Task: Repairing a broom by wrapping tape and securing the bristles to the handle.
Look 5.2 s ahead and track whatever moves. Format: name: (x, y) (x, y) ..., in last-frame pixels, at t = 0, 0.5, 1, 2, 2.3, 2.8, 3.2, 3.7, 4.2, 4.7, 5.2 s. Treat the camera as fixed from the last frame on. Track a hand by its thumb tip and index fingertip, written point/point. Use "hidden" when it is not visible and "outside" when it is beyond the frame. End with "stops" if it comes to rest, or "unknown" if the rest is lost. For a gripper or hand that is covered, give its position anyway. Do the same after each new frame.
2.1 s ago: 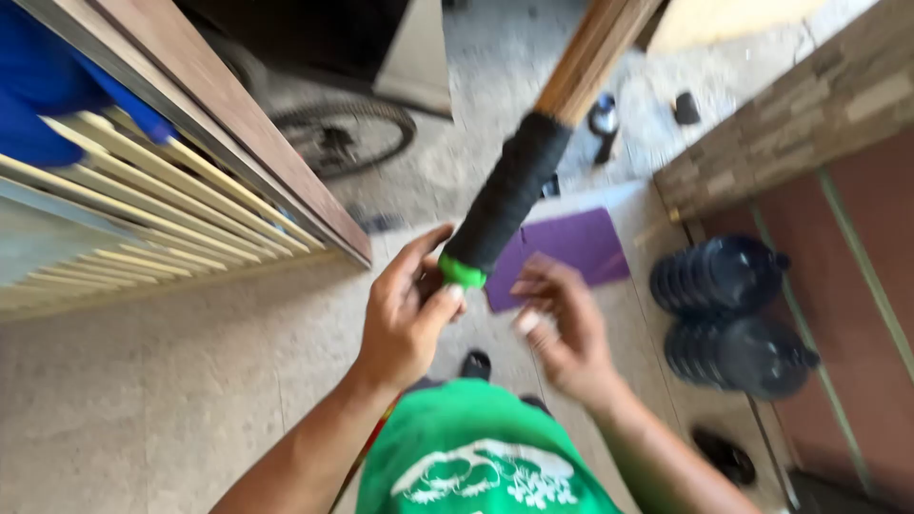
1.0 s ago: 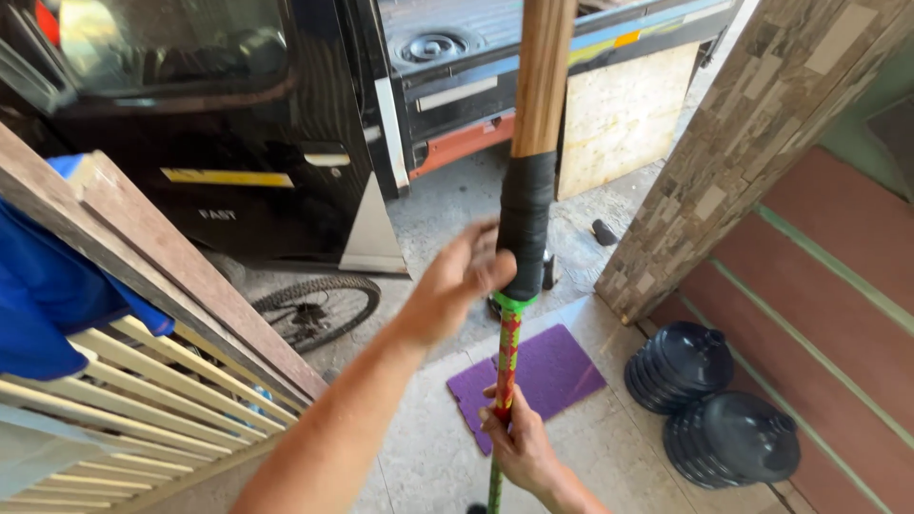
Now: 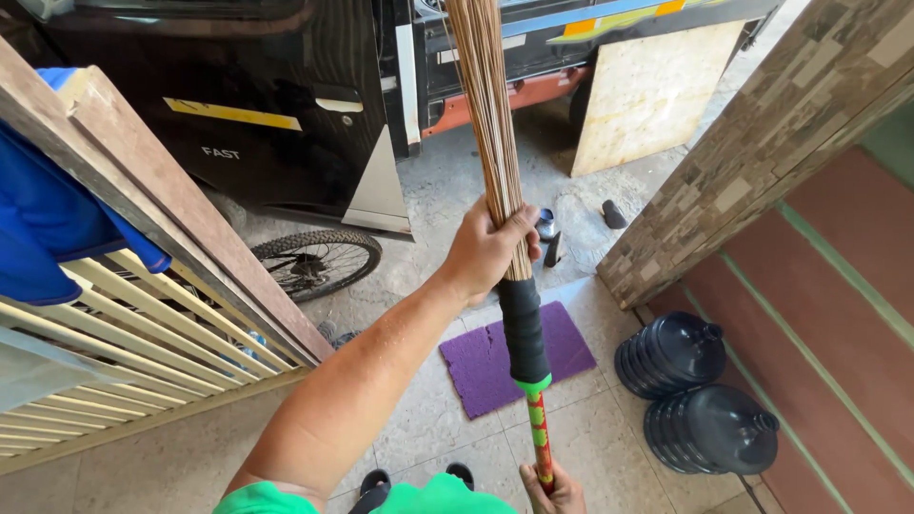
stick broom with black wrap and red-green handle: (526, 346) (528, 399) (537, 407) (537, 446) (522, 346) (501, 350) (513, 355) (510, 252) (475, 205) (461, 223) (439, 155)
left hand: (534, 211)/(526, 217) (471, 195)/(485, 194) (445, 237)/(479, 235) (474, 275)/(487, 263) (514, 340)/(514, 347) (479, 440)/(471, 397) (451, 412)/(442, 381) (454, 359)/(446, 338) (455, 245)/(450, 244) (431, 205)/(428, 211) (494, 152)/(479, 154)

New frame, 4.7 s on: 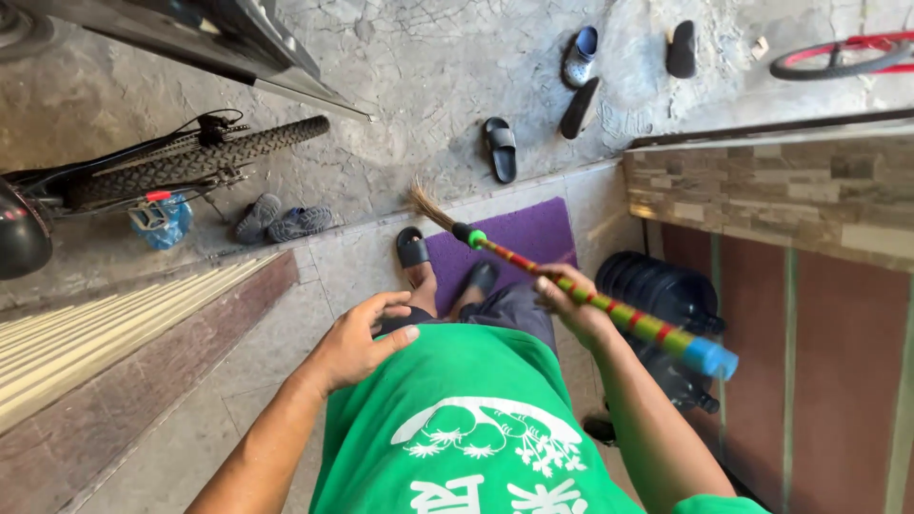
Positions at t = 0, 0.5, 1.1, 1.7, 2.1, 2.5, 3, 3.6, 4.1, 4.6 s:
stick broom with black wrap and red-green handle: (470, 236) (459, 101) (527, 27) (533, 55) (613, 86) (576, 169) (574, 189) (667, 217) (717, 244) (729, 236)
black pickup truck door: (186, 40) (186, 40) (186, 40) (186, 40) (186, 40) outside outside hidden hidden hidden
left hand: (414, 335)/(410, 297) (585, 311)/(549, 279) (663, 208)/(631, 184) (731, 258)/(726, 210) (374, 11)/outside outside outside (770, 89)/(766, 72) (752, 155)/(766, 125) (763, 127)/(771, 125)
right hand: (542, 282)/(540, 263) (465, 214)/(464, 206) (510, 147)/(514, 141) (559, 130)/(548, 139) (643, 227)/(629, 231) (594, 298)/(589, 313) (592, 347)/(590, 351) (627, 332)/(618, 295) (825, 37)/outside (866, 7)/(854, 20)

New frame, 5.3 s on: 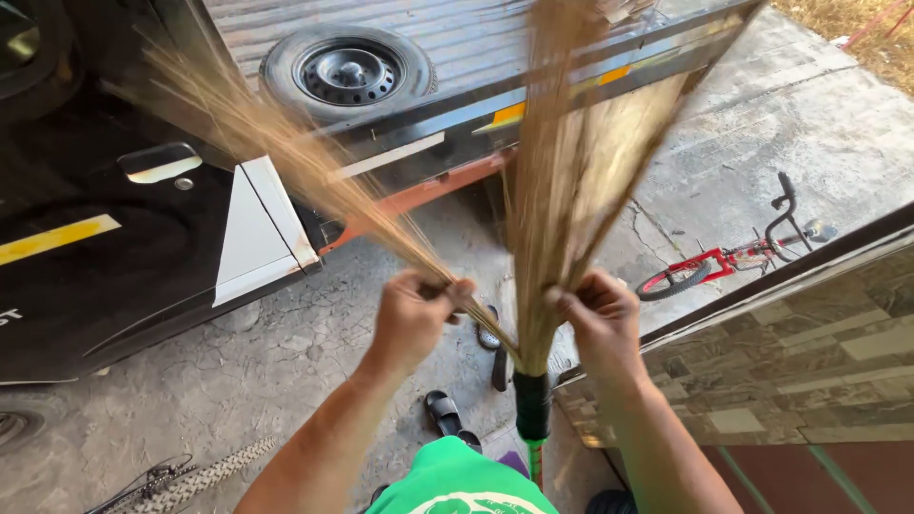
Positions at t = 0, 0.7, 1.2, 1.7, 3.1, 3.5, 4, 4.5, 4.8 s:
stick broom with black wrap and red-green handle: (531, 403) (487, 379) (458, 378) (435, 374) (452, 377) (427, 385) (440, 364) (478, 335) (509, 376)
left hand: (469, 287)/(465, 287) (488, 304)/(486, 299) (489, 313)/(484, 294) (484, 296)/(466, 282) (486, 313)/(478, 297) (466, 293)/(470, 293) (482, 306)/(471, 276) (484, 253)/(475, 244) (458, 229)/(448, 194)
right hand: (553, 293)/(558, 297) (536, 281)/(534, 272) (494, 284)/(491, 273) (483, 295)/(488, 264) (477, 275)/(479, 266) (477, 281)/(474, 271) (478, 256)/(484, 261) (478, 390)/(481, 389) (523, 451)/(529, 450)

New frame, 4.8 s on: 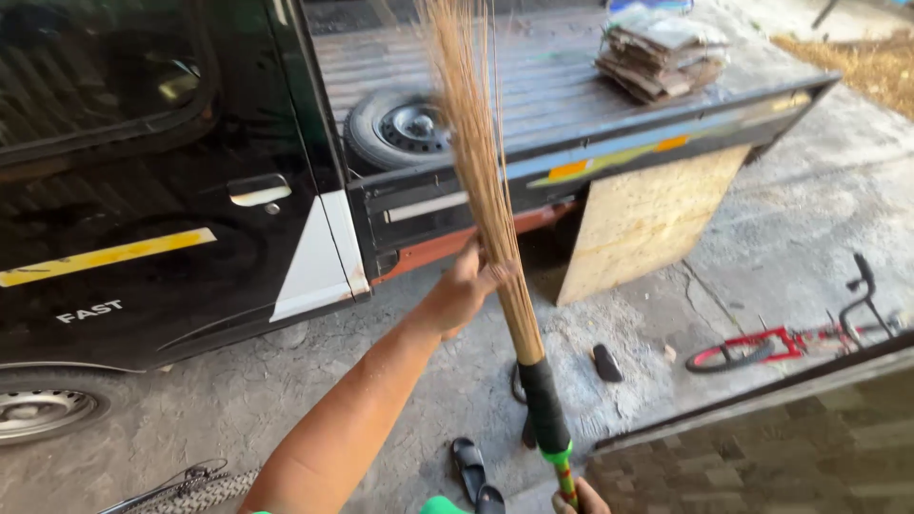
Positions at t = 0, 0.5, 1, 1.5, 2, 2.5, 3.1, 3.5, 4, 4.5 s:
stick broom with black wrap and red-green handle: (547, 414) (557, 437) (434, 414) (535, 391) (460, 445) (528, 380) (605, 305) (631, 243) (615, 232) (607, 244)
left hand: (510, 262)/(503, 227) (416, 468)/(414, 449) (431, 506)/(431, 488) (415, 504)/(416, 498) (430, 483)/(433, 472) (489, 446)/(493, 426) (496, 352)/(503, 341) (562, 240)/(566, 199) (622, 218)/(626, 204) (635, 179)/(638, 188)
right hand: (554, 494)/(561, 494) outside (500, 502)/(494, 505) (570, 455)/(571, 461) outside (571, 491)/(564, 482) (584, 463)/(589, 454) (548, 407)/(565, 400) (566, 331)/(572, 322) (559, 331)/(570, 328)

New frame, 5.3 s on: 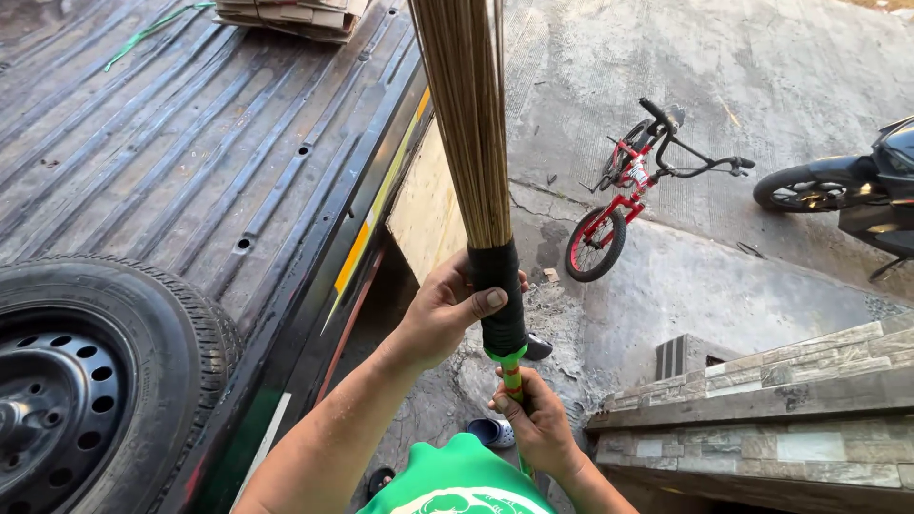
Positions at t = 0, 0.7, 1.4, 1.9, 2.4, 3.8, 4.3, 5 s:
stick broom with black wrap and red-green handle: (498, 307) (486, 282) (464, 283) (471, 310) (469, 341) (472, 384) (463, 382) (475, 337)
left hand: (499, 296)/(511, 264) (504, 300)/(505, 260) (507, 303)/(470, 275) (482, 296)/(479, 298) (476, 311)/(484, 319) (484, 350)/(497, 356) (479, 317)/(492, 317) (499, 348)/(490, 328)
right hand: (498, 400)/(499, 377) (500, 394)/(494, 376) (507, 303)/(523, 255) (483, 265)/(476, 248) (481, 289)/(479, 269) (557, 210)/(558, 191) (522, 245)/(528, 231) (566, 163)/(570, 153)

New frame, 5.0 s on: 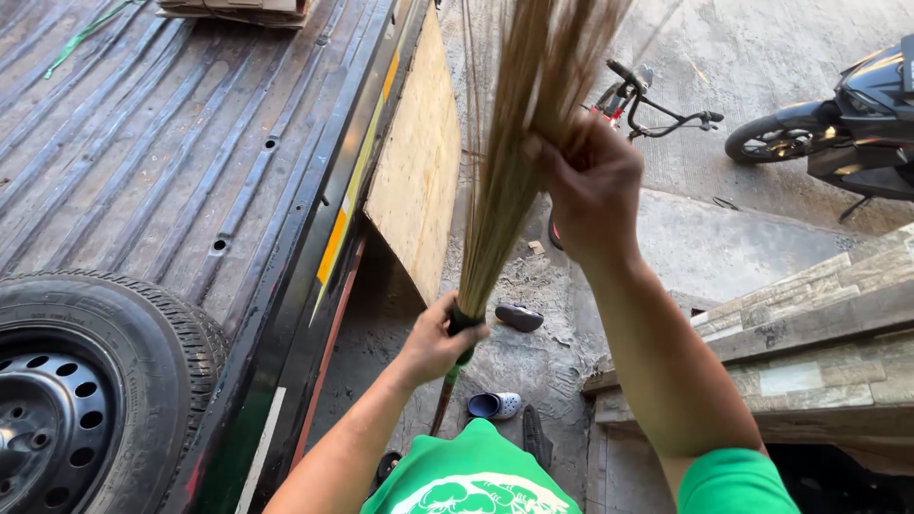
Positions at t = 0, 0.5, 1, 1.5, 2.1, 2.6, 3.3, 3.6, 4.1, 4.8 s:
stick broom with black wrap and red-green handle: (463, 326) (453, 273) (450, 271) (447, 269) (455, 269) (463, 264) (452, 233) (446, 218) (453, 228) (534, 119)
left hand: (490, 333)/(479, 314) (463, 248)/(465, 235) (423, 246)/(460, 228) (423, 239)/(453, 239) (443, 246)/(455, 235) (471, 264)/(463, 235) (481, 279)/(461, 253) (486, 261)/(450, 248) (444, 254)/(463, 235) (483, 308)/(456, 269)
right hand: (535, 143)/(539, 132) (473, 274)/(463, 254) (433, 327)/(459, 284) (460, 289)/(470, 249) (457, 299)/(468, 258) (465, 302)/(476, 251) (498, 272)/(488, 249) (443, 339)/(445, 303) (449, 343)/(441, 316) (518, 232)/(513, 228)

